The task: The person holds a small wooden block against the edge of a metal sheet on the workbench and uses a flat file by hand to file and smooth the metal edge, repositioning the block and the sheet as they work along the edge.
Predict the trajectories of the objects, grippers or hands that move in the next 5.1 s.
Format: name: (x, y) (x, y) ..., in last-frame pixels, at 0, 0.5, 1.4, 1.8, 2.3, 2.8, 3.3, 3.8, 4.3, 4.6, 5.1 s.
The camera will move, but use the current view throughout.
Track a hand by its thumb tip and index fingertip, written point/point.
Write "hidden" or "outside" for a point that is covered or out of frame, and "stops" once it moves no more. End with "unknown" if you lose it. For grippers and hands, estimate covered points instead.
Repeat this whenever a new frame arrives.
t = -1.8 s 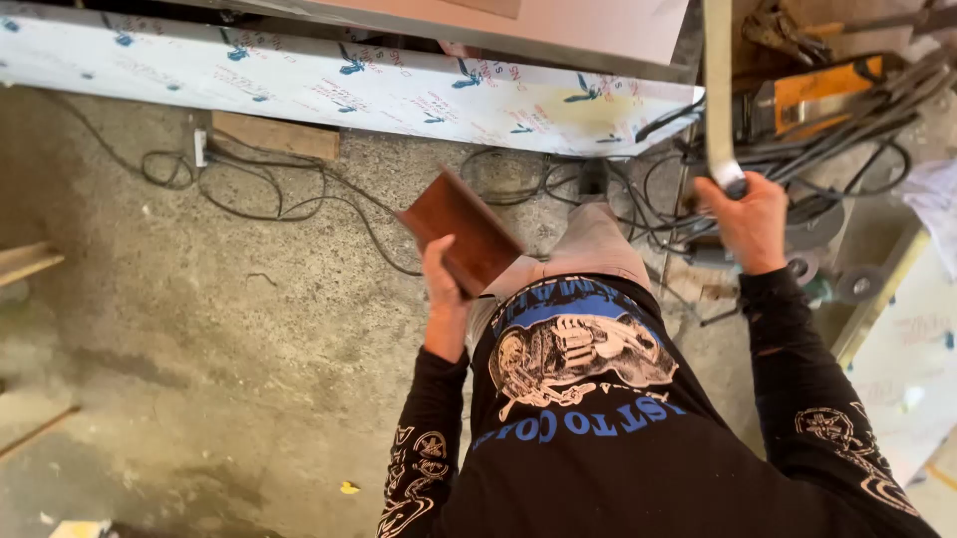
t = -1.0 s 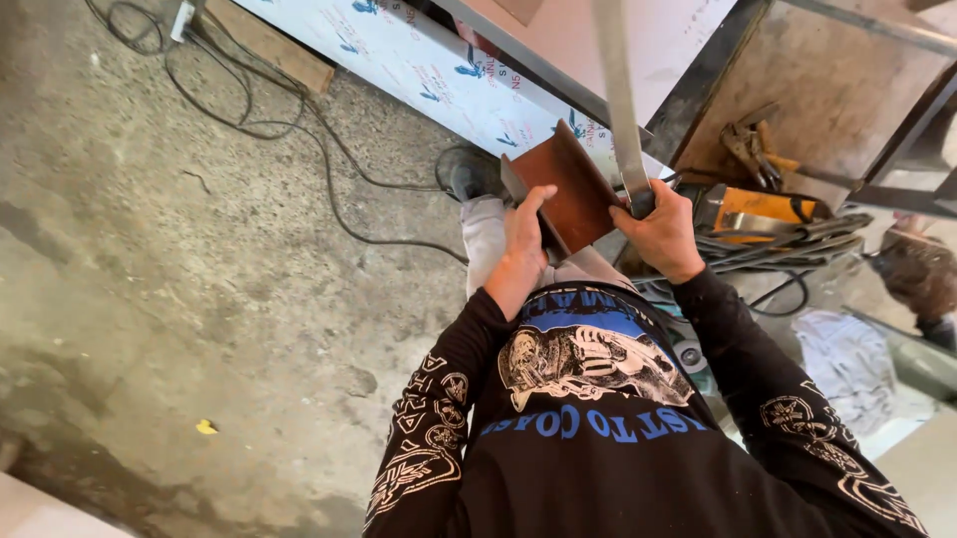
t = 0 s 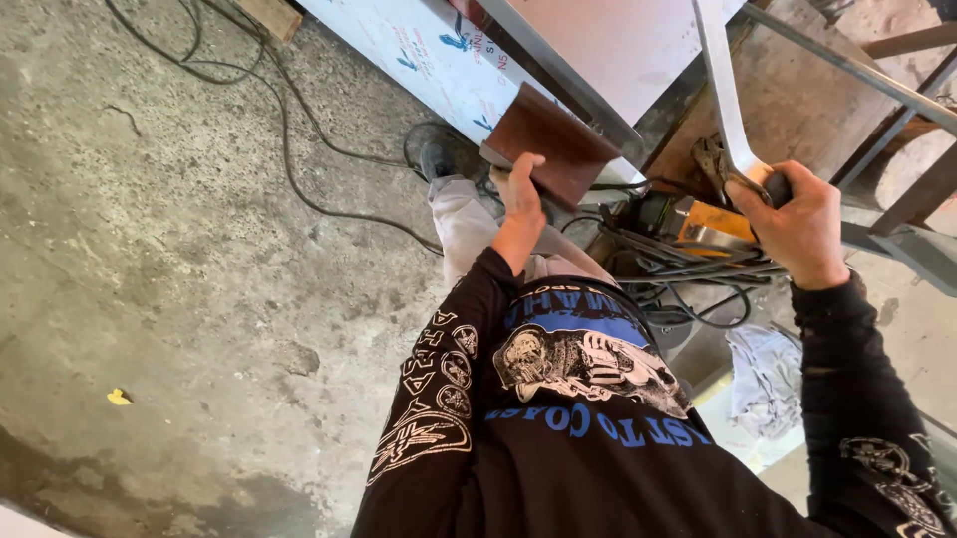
rusty brown I-beam block: (550, 146) (563, 124) (559, 114) (549, 111) (533, 92) (518, 95) (556, 114) (565, 120) (558, 123) (548, 119) (536, 116)
long bent flat file with black grip: (724, 82) (664, 117) (737, 77) (668, 142) (657, 89) (587, 100) (693, 64) (785, 88) (764, 86) (640, 152) (612, 138)
left hand: (538, 157)/(517, 143) (552, 131)/(517, 124) (546, 118)/(507, 114) (541, 111)/(502, 108) (525, 99)/(486, 102) (509, 93)/(479, 100) (547, 122)/(506, 119) (551, 124)/(513, 123) (545, 123)/(505, 120) (539, 109)/(499, 111) (532, 105)/(495, 106)
right hand: (736, 185)/(757, 191) (726, 183)/(716, 205) (769, 148)/(783, 189) (713, 188)/(731, 212) (692, 137)/(709, 172) (651, 123)/(667, 151) (745, 169)/(751, 204) (811, 170)/(804, 209) (756, 190)/(764, 199) (680, 223)/(707, 237) (652, 210)/(681, 224)

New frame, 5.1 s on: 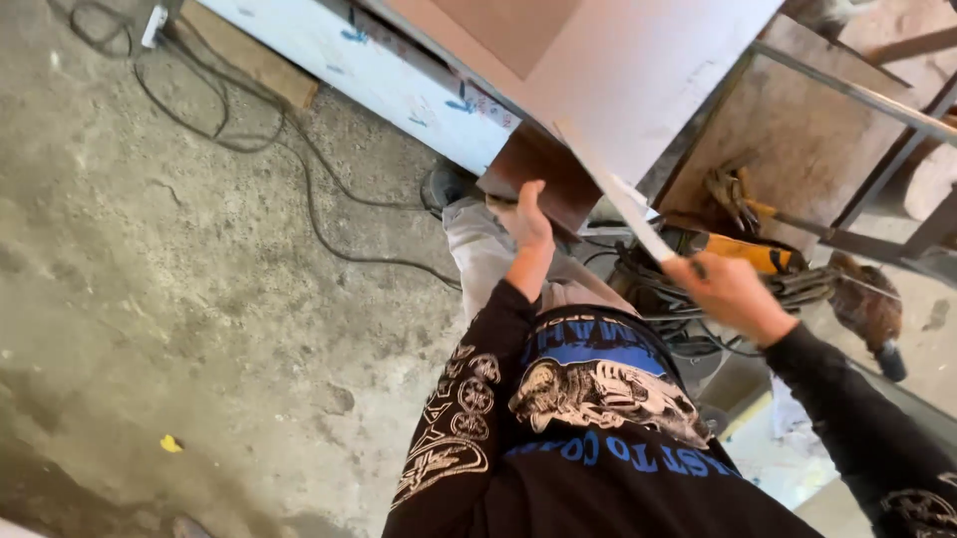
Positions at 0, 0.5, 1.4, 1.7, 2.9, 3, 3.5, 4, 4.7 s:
rusty brown I-beam block: (541, 176) (526, 149) (506, 147) (502, 129) (448, 93) (450, 94) (438, 89) (541, 163) (567, 185)
long bent flat file with black grip: (616, 194) (625, 124) (588, 147) (681, 23) outside outside outside (678, 116) (841, 123)
left hand: (535, 169)/(501, 168) (518, 152)/(488, 157) (502, 142)/(472, 145) (499, 137)/(468, 140) (443, 93)/(422, 103) (441, 94)/(423, 104) (430, 88)/(403, 100) (529, 170)/(506, 164) (558, 192)/(537, 183)
right hand: (662, 263)/(692, 274) (678, 214)/(695, 245) (651, 209)/(675, 227) (716, 114)/(725, 168) outside/(649, 54) outside/(633, 41) (622, 14)/(625, 75) (723, 219)/(740, 234) (795, 207)/(795, 241)

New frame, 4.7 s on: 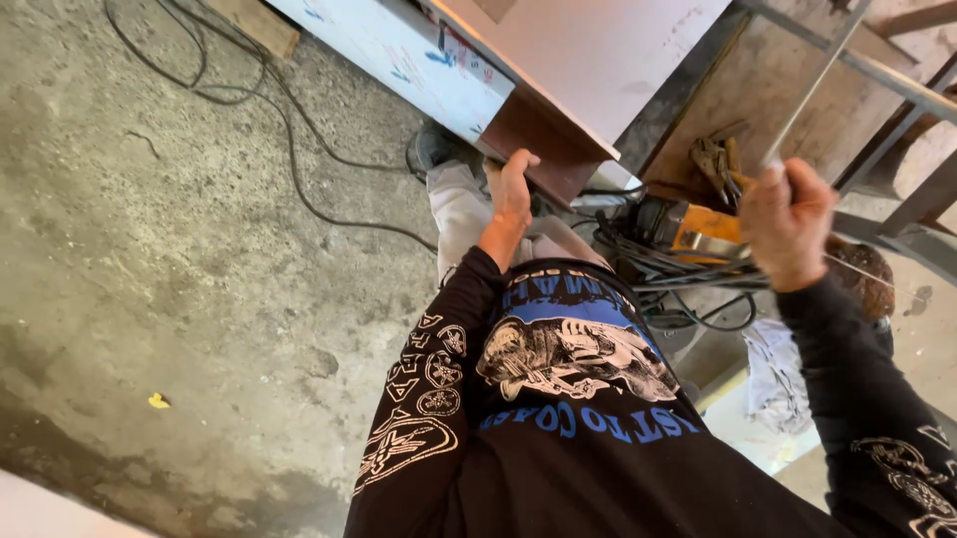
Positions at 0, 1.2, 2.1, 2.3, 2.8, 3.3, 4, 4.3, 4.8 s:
rusty brown I-beam block: (540, 146) (505, 112) (469, 79) (465, 71) (445, 69) (470, 100) (542, 152) (544, 145) (543, 141)
long bent flat file with black grip: (815, 82) (588, 91) (543, 33) outside outside (563, 31) (629, 166) (634, 150) (633, 154)
left hand: (529, 153)/(510, 145) (494, 118)/(475, 113) (460, 87)/(438, 92) (457, 86)/(450, 87) (435, 74)/(419, 74) (456, 103)/(428, 91) (525, 158)/(513, 149) (527, 156)/(517, 148) (533, 145)/(523, 143)
right hand: (763, 171)/(762, 208) (638, 182)/(665, 193) (587, 142)/(620, 161) (585, 102)/(611, 125) (580, 119)/(626, 123) (603, 150)/(629, 150) (682, 239)/(713, 248) (685, 231)/(717, 244) (683, 224)/(719, 231)

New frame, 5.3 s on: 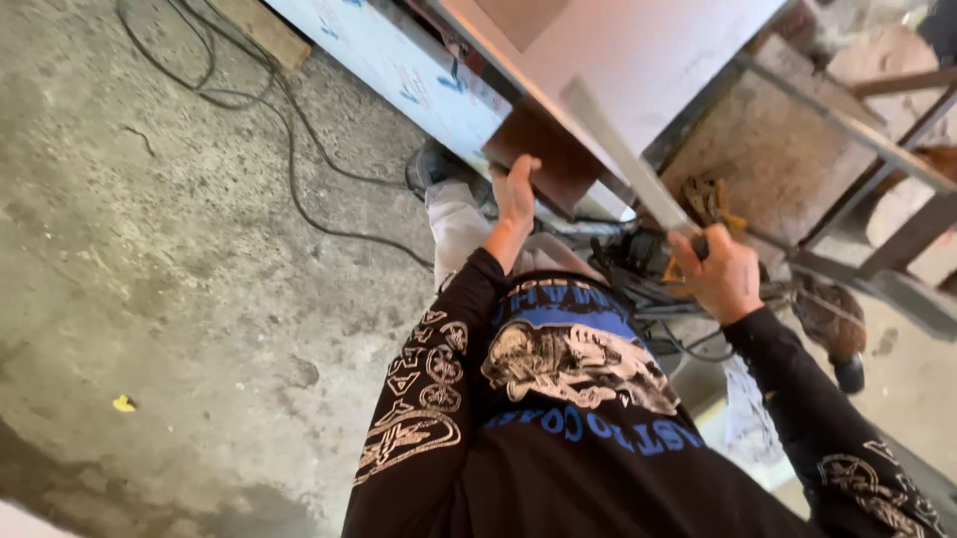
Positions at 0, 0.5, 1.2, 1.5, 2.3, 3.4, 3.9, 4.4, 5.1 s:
rusty brown I-beam block: (543, 157) (526, 131) (484, 98) (451, 93) outside (176, 208) outside outside outside
long bent flat file with black grip: (628, 161) (661, 76) (530, 42) (545, 39) outside (409, 73) outside outside outside
left hand: (531, 157)/(514, 150) (513, 136)/(497, 131) (458, 90)/(451, 99) (434, 85)/(423, 100) outside/(348, 23) (178, 205)/(122, 229) outside outside outside
right hand: (670, 240)/(703, 253) (664, 192)/(691, 205) (589, 135)/(613, 137) (591, 132)/(615, 137) (543, 102)/(573, 103) (458, 159)/(478, 154) (241, 83)/(275, 82) outside outside

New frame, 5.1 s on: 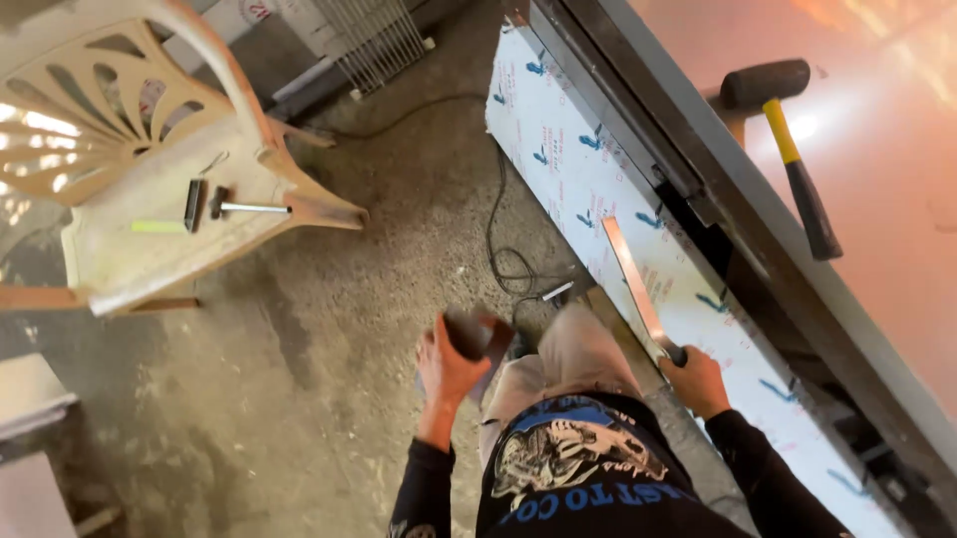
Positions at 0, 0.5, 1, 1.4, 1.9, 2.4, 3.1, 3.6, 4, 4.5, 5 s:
rusty brown I-beam block: (471, 347) (638, 22) (712, 17) (703, 23) stops
long bent flat file with black grip: (636, 287) (667, 215) (669, 175) outside outside outside outside outside outside outside outside
left hand: (486, 355)/(435, 310) (632, 40)/outside (711, 18)/outside outside outside outside outside outside outside outside outside
right hand: (661, 358)/(681, 362) (628, 278)/(636, 294) (610, 218)/(613, 232) (645, 24)/(640, 42) outside outside outside outside outside outside outside

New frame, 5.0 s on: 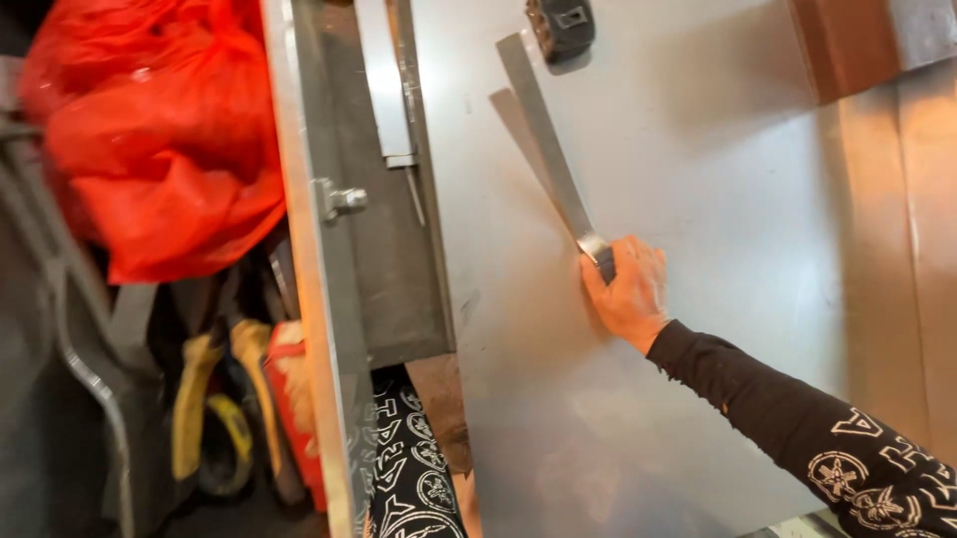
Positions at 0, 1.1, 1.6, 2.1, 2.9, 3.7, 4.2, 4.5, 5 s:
long bent flat file with black grip: (547, 143) (663, 274) outside outside outside outside outside outside outside
small dark wedge-shaped block: hidden hidden (699, 451) (852, 351) (833, 334) outside outside outside outside
left hand: (430, 254)/(420, 246) (565, 483)/(560, 477) (710, 450)/(701, 439) (865, 338)/(837, 337) (844, 311)/(808, 326) outside outside outside outside
right hand: (584, 262)/(606, 259) (695, 366)/(697, 352) outside outside outside outside outside outside outside

